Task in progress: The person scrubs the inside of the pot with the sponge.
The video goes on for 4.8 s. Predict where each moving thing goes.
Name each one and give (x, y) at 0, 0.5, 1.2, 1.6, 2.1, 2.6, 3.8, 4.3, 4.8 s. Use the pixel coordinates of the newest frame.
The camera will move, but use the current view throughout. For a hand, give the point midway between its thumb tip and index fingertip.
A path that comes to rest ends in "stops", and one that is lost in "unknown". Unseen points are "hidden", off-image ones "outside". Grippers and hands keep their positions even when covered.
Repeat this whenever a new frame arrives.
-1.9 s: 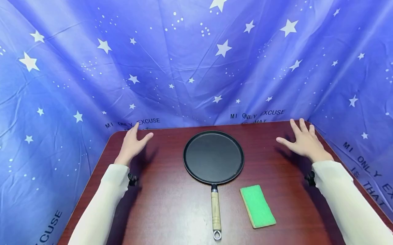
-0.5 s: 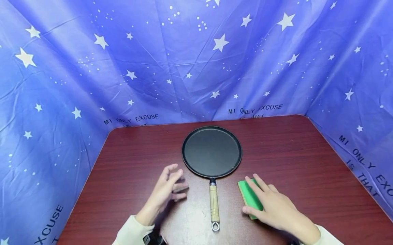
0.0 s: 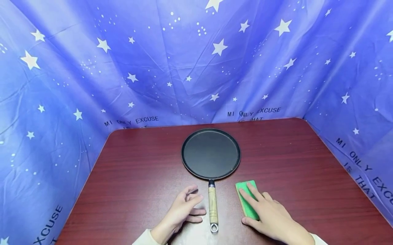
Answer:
green and yellow sponge: (251, 200) (249, 197) (248, 179) (236, 168) (235, 169) (233, 170) (216, 176) (210, 176) (206, 175)
left hand: (203, 193) (216, 205) stops
right hand: (244, 206) (244, 203) (249, 182) (239, 171) (237, 172) (235, 172) (219, 178) (213, 179) (208, 179)

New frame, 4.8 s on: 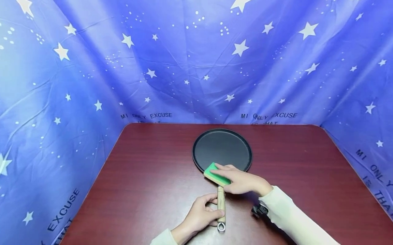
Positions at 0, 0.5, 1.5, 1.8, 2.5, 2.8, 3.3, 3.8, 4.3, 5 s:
green and yellow sponge: (218, 175) (212, 173) (200, 163) (200, 159) (198, 153) (198, 151) (198, 146) (202, 142) (213, 136) (221, 133)
right hand: (219, 179) (213, 177) (201, 165) (200, 161) (198, 156) (198, 155) (199, 152) (203, 148) (211, 143) (218, 140)

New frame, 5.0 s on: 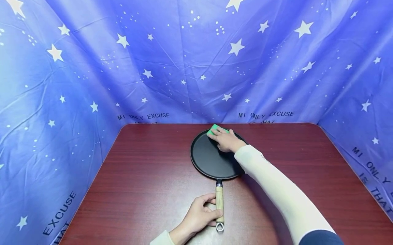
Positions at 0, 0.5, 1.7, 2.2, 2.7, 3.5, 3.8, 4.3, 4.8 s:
green and yellow sponge: (219, 133) (227, 132) (247, 141) (251, 144) (254, 149) (253, 159) (251, 163) (246, 167) (241, 172)
right hand: (215, 139) (224, 139) (246, 148) (251, 152) (254, 157) (253, 167) (251, 170) (247, 174) (242, 177)

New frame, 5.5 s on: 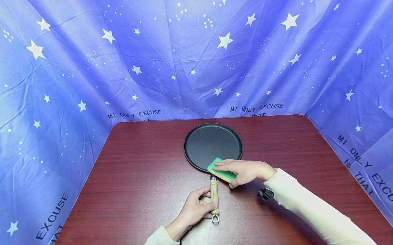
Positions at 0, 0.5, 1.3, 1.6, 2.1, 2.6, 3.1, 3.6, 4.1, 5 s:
green and yellow sponge: (222, 170) (213, 169) (198, 165) (195, 163) (191, 159) (188, 154) (188, 151) (188, 146) (190, 142) (201, 133)
right hand: (225, 178) (214, 175) (198, 168) (194, 165) (190, 161) (187, 157) (186, 152) (187, 148) (190, 146) (202, 138)

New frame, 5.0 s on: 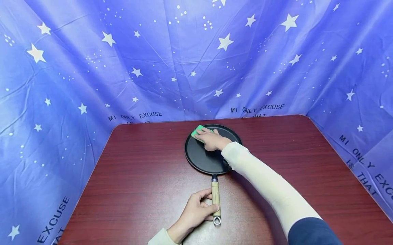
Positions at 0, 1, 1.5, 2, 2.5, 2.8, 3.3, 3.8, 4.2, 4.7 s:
green and yellow sponge: (202, 134) (219, 128) (227, 130) (234, 132) (236, 133) (239, 136) (241, 139) (244, 144) (245, 149) (245, 155)
right hand: (202, 139) (218, 134) (227, 135) (234, 137) (237, 139) (240, 142) (242, 145) (245, 149) (247, 155) (247, 163)

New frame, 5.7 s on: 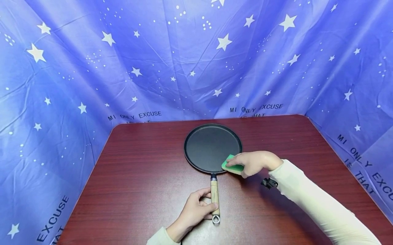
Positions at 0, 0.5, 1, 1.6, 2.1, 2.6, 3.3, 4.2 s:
green and yellow sponge: (235, 165) (228, 168) (217, 169) (205, 168) (198, 164) (193, 161) (190, 154) (192, 143)
right hand: (238, 171) (231, 175) (219, 175) (205, 172) (197, 169) (191, 164) (189, 156) (192, 145)

